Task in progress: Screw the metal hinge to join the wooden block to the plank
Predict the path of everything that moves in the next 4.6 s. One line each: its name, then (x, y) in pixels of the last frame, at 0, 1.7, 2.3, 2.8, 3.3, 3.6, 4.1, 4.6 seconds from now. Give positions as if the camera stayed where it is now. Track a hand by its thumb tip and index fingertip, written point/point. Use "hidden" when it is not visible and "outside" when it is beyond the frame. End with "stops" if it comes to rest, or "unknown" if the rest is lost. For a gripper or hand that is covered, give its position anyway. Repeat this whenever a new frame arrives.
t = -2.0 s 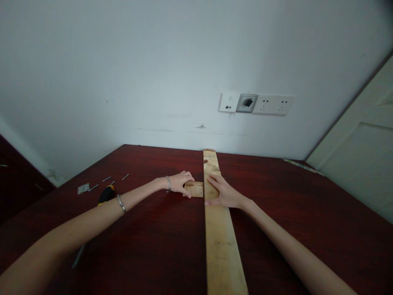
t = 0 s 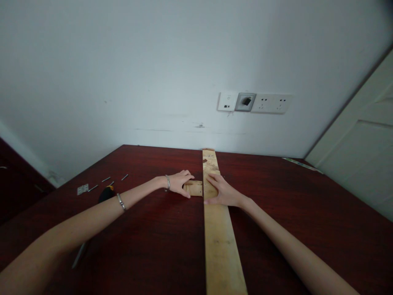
small metal hinge: (83, 189) (83, 189) (83, 190) (84, 190) (113, 166) (129, 153) (205, 157) (207, 165)
left hand: (189, 199)/(195, 179) (84, 189)/(77, 189) (83, 196)/(77, 196) (84, 195)/(75, 195) unknown
right hand: (206, 205)/(205, 178) (181, 194)/(181, 185) (187, 195)/(184, 186) (188, 194)/(185, 187) (192, 191)/(191, 188) (198, 183)/(196, 177) (213, 160)/(212, 153) (209, 164)/(209, 160)

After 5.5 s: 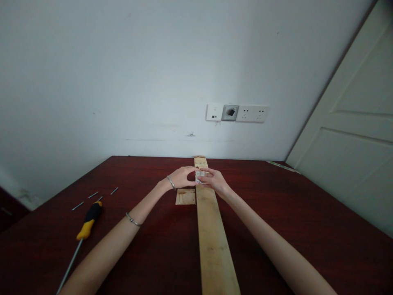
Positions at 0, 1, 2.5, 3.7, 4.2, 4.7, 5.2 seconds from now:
left hand: (198, 184)/(201, 173) (199, 183)/(202, 172) (198, 175)/(200, 170) (198, 172)/(198, 172) (200, 169)/(201, 170) (202, 180)/(204, 164) (199, 180)/(202, 169)
right hand: (198, 177)/(199, 170) (199, 177)/(198, 175) (201, 172)/(203, 172) (205, 165)/(205, 167) (201, 170)/(200, 170) (204, 171)/(204, 173) (205, 173)/(205, 174)

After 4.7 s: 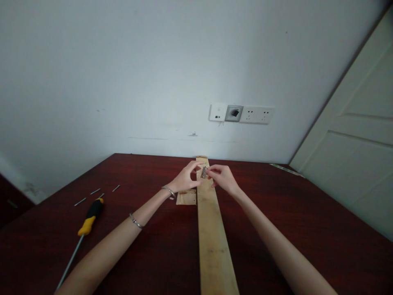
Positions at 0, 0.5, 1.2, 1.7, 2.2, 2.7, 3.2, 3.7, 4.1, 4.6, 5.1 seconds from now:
small metal hinge: (204, 173) (204, 174) (199, 179) (196, 182) (197, 194) stops
left hand: (203, 181)/(206, 165) (200, 181)/(204, 169) (198, 187)/(199, 177) (197, 189)/(196, 180) (195, 202)/(194, 192) (195, 202)/(194, 194) (195, 203)/(194, 194) (196, 204)/(194, 195) (196, 204)/(193, 194) (190, 207)/(191, 191) (190, 208)/(191, 192)
right hand: (206, 172)/(205, 173) (206, 173)/(207, 174) (205, 188)/(199, 176) (199, 191)/(196, 179) (200, 201)/(197, 192) (200, 202)/(198, 193) stops

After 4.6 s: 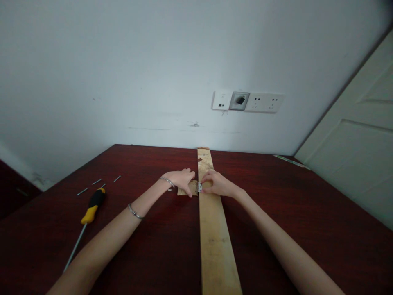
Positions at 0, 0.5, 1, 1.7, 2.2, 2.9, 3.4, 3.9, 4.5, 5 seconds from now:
silver screw: (82, 191) (82, 191) (82, 191) (82, 191) (82, 191) (82, 191) (81, 194) (124, 174) (170, 153) (198, 170)
left hand: (191, 198)/(193, 181) (191, 198)/(192, 183) (191, 199)/(192, 183) (189, 196)/(194, 177) (193, 167)/(191, 160) (98, 169)/(98, 171) (83, 197)/(78, 195) unknown
right hand: (201, 192)/(201, 185) (201, 192)/(201, 185) (201, 192)/(201, 185) (203, 190)/(201, 182) (207, 176)/(204, 176) (208, 178)/(205, 174) (209, 179)/(205, 175) (209, 179)/(205, 176) (207, 177)/(203, 175) (201, 171)/(199, 168)

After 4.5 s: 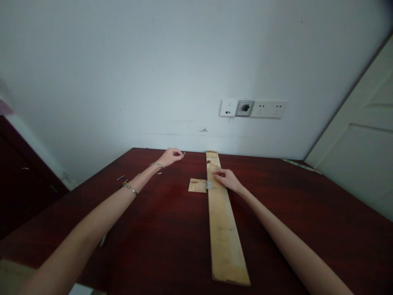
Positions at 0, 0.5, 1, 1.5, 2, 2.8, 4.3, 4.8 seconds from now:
silver screw: (183, 153) (208, 168) (208, 171) (210, 180) (210, 182) hidden hidden hidden
silver screw: (137, 175) (137, 175) (137, 175) (137, 175) (137, 175) (137, 175) (141, 174) (198, 163)
left hand: (182, 157)/(182, 158) (206, 170)/(206, 171) (209, 172)/(209, 173) (199, 165)/(200, 163) (199, 166)/(199, 164) (200, 164)/(200, 162) (140, 176)/(139, 176) (196, 166)/(196, 167)
right hand: (215, 176)/(212, 175) (210, 169)/(208, 167) (210, 171)/(210, 172) (210, 178)/(210, 179) (210, 180)/(209, 181) (212, 177)/(211, 177) stops

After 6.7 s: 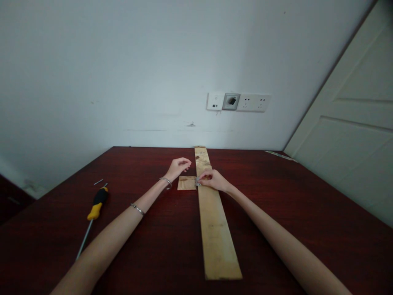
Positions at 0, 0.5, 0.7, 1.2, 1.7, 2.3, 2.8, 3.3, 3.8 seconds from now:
left hand: (191, 164)/(190, 164) (193, 166)/(192, 166) (192, 166)/(192, 166) (191, 162)/(191, 162) (172, 144)/(172, 145) (146, 147)/(145, 146) (88, 178)/(84, 178) (94, 188)/(90, 188) (95, 186)/(94, 187)

